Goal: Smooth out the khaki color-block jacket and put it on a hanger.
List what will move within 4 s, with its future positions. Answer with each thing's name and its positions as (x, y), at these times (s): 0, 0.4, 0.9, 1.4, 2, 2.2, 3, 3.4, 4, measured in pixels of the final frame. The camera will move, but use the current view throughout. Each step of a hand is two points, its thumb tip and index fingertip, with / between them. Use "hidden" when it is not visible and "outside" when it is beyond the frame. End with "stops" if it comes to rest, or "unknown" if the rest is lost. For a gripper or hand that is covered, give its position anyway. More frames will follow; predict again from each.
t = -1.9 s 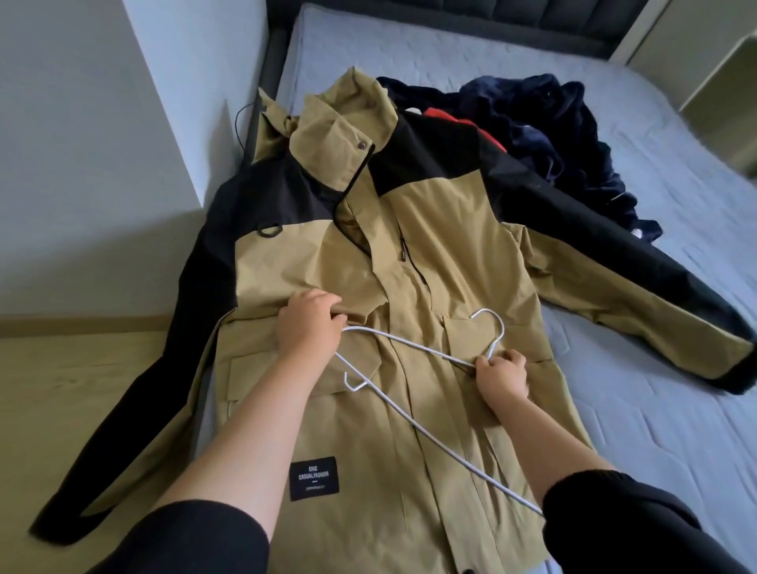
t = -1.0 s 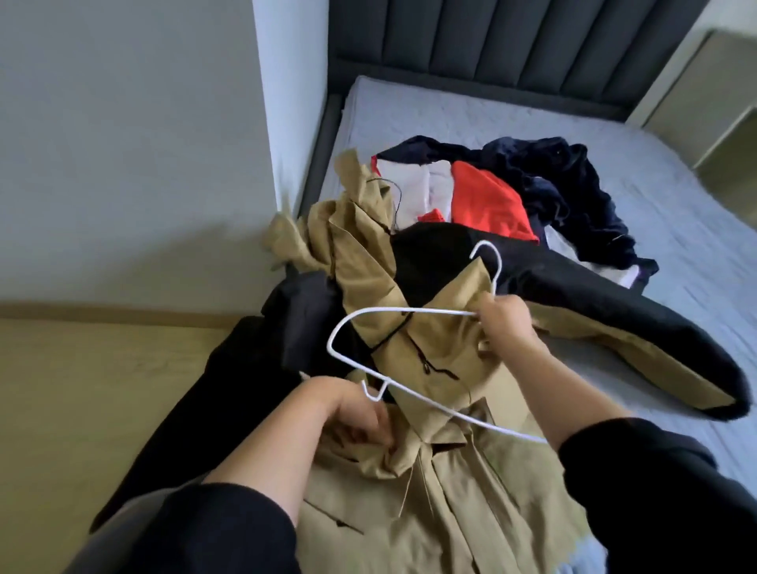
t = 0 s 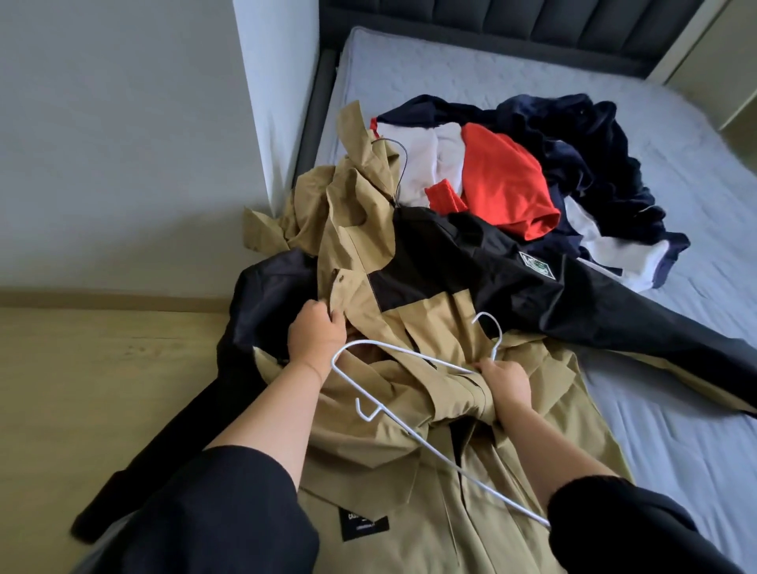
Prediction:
khaki and black color-block jacket: (408, 385) (398, 388) (416, 408) (465, 476) (456, 435) (450, 421) (472, 363) (431, 335) (457, 343)
white wire hanger: (450, 396) (463, 377) (523, 297) (521, 303) (600, 208) (584, 160) outside outside (438, 45)
left hand: (337, 303)/(331, 314) (311, 280)/(315, 295) (303, 213)/(311, 262) (553, 225)/(585, 245) (428, 185)/(381, 3) (458, 107)/(439, 92) (372, 12)/(360, 43) (336, 1)/(333, 34) (280, 41)/(272, 67)
right hand: (483, 367)/(477, 384) (504, 320)/(495, 348) (612, 234)/(581, 262) (502, 237)/(503, 263) (620, 78)/(601, 162) outside/(610, 122) (512, 175)/(488, 199) (504, 217)/(498, 220) (673, 69)/(650, 75)

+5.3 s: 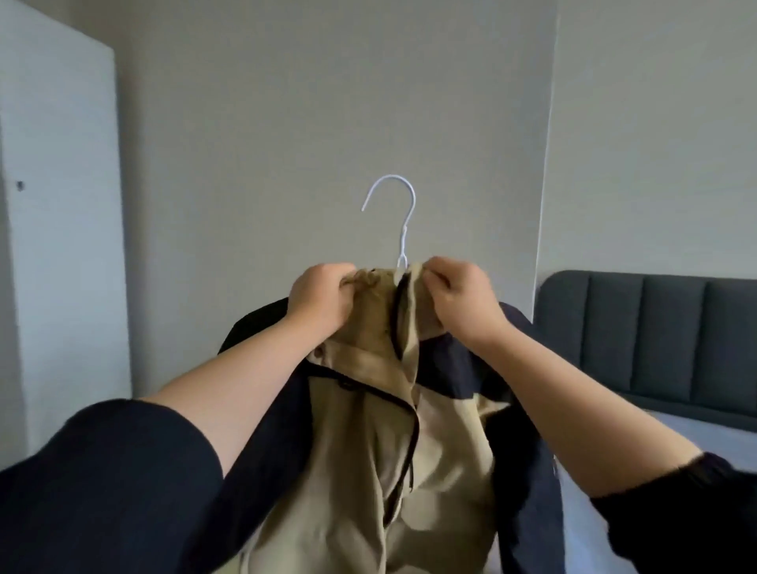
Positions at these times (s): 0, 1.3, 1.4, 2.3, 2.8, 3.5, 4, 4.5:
khaki and black color-block jacket: (390, 444) (352, 537) (350, 540) (339, 541) (361, 547) (352, 555) (336, 554) (339, 556)
white wire hanger: (402, 260) (340, 366) (337, 369) (342, 374) (359, 396) (348, 392) (345, 384) (345, 380)
left hand: (351, 280)/(348, 298) (305, 389)/(285, 399) (304, 388)/(290, 365) (304, 386)/(282, 403) (327, 393)/(316, 394) (321, 399)/(307, 408) (317, 388)/(300, 400) (316, 392)/(305, 402)
right hand: (427, 276)/(429, 294) (399, 372)/(404, 384) (397, 376)/(403, 386) (341, 428)/(365, 443) (376, 399)/(391, 412) (409, 330)/(399, 368) (406, 402)/(422, 412) (407, 371)/(396, 380)

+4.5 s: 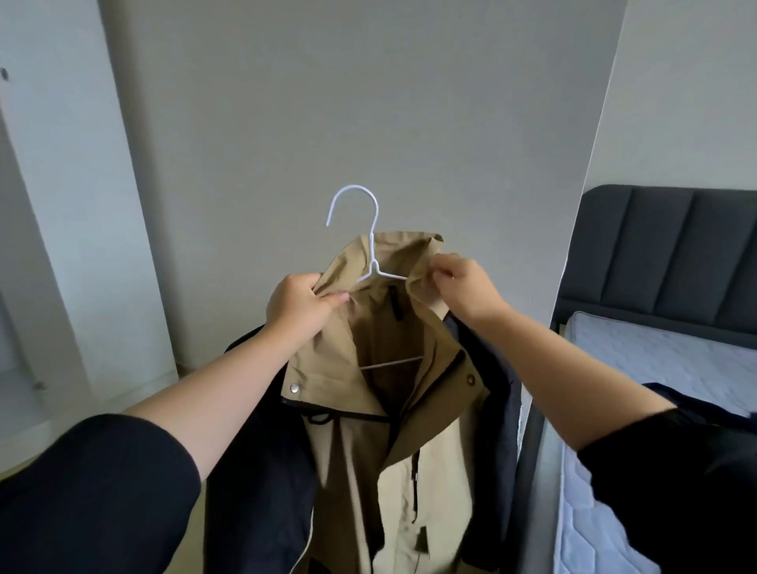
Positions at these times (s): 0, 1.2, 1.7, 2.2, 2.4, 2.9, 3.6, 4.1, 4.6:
khaki and black color-block jacket: (373, 438) (395, 441) (386, 445) (366, 453) (373, 457) (391, 462) (383, 470) (389, 464) (395, 462)
white wire hanger: (375, 282) (397, 274) (414, 288) (398, 315) (406, 313) (380, 315) (398, 315) (392, 296) (415, 298)
left hand: (345, 294)/(334, 303) (322, 269)/(320, 277) (375, 292)/(350, 308) (361, 303)/(343, 311) (365, 302)/(349, 310) (346, 301)/(333, 311) (341, 307)/(342, 318) (344, 287)/(340, 301) (371, 284)/(368, 294)
right hand: (441, 273)/(429, 284) (455, 279)/(465, 298) (469, 252)/(470, 295) (480, 254)/(480, 272) (428, 298)/(443, 316) (445, 307)/(457, 330) (467, 314)/(475, 335) (482, 317)/(480, 325) (464, 311)/(482, 326)

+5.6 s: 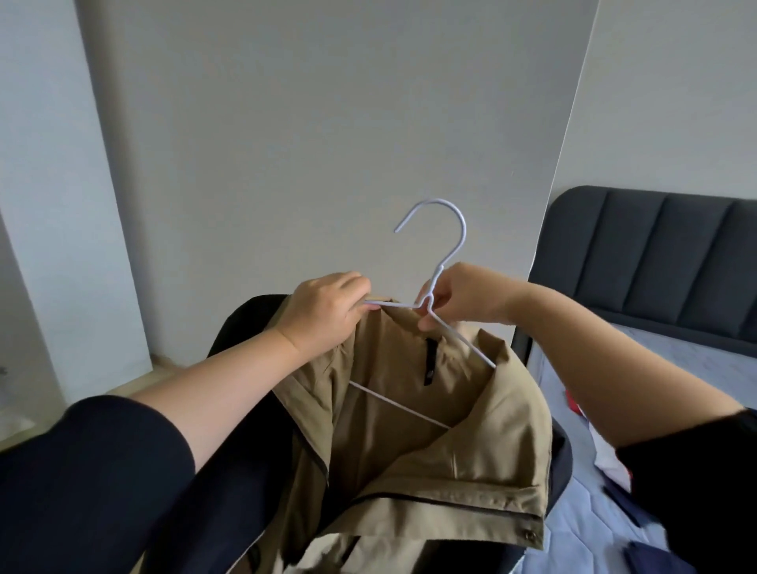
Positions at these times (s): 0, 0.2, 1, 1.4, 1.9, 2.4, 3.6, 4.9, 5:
khaki and black color-block jacket: (373, 462) (369, 462) (369, 452) (398, 437) (601, 289) outside outside outside outside
white wire hanger: (422, 314) (419, 308) (404, 290) (430, 269) (695, 2) outside (622, 469) stops
left hand: (380, 293)/(352, 301) (369, 294)/(350, 298) (384, 290)/(356, 291) (377, 287)/(362, 287) (554, 9)/(564, 5) outside outside outside outside
right hand: (419, 327)/(421, 320) (418, 298)/(419, 304) (461, 311)/(468, 318) (507, 288)/(506, 295) outside outside outside outside outside

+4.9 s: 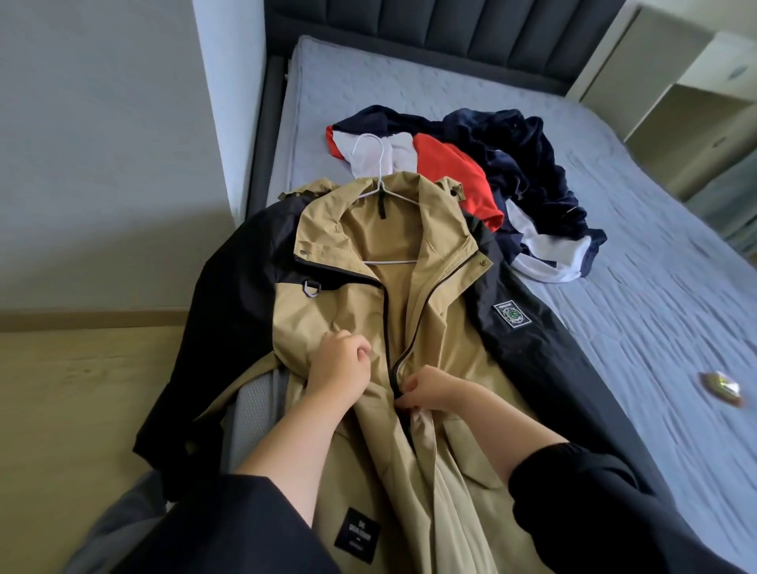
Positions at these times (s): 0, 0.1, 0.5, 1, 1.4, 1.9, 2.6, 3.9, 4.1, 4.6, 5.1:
khaki and black color-block jacket: (396, 361) (394, 366) (394, 366) (401, 368) (408, 369) (397, 366) (403, 366) (379, 368) (375, 366) stops
white wire hanger: (381, 198) (381, 198) (381, 198) (381, 198) (381, 198) (381, 198) (381, 198) (381, 198) (381, 198) (373, 215) (374, 223)
left hand: (356, 344)/(371, 348) (367, 349)/(377, 362) (401, 404)/(371, 413) (432, 401)/(392, 394) (413, 397)/(399, 409) (423, 387)/(395, 393) (396, 334)/(386, 344) (360, 296)/(353, 297) (363, 308)/(354, 321) (365, 309)/(367, 306) (369, 317)/(364, 326)
right hand: (396, 404)/(408, 409) (400, 391)/(407, 404) (415, 374)/(420, 388) (432, 372)/(431, 379) (440, 373)/(438, 390) (421, 297)/(421, 317) (421, 279)/(416, 286) (402, 220)/(395, 247) (409, 220)/(405, 231) (409, 255)/(433, 228) (421, 262)/(440, 245)

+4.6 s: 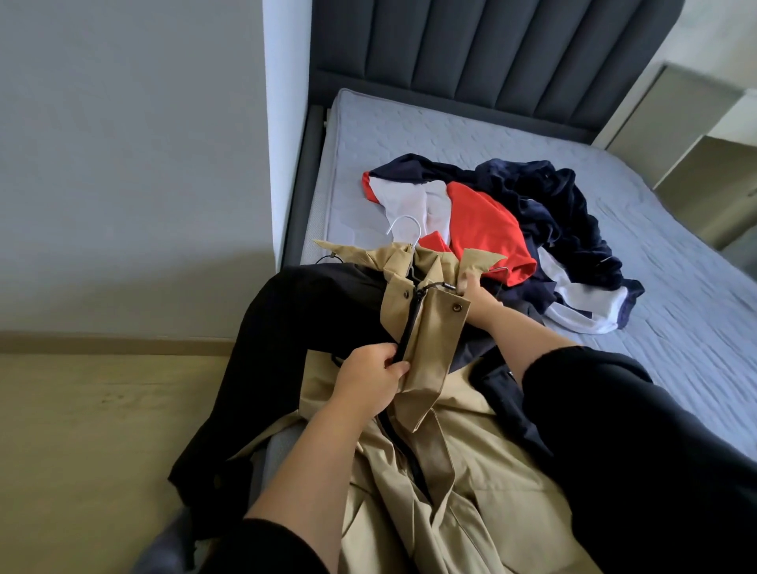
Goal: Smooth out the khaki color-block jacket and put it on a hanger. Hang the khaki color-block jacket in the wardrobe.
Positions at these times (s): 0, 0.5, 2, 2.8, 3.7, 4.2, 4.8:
left hand: (402, 357)/(403, 353) (406, 365)/(401, 374) unknown
right hand: (445, 302)/(468, 275) (456, 310)/(474, 292) unknown

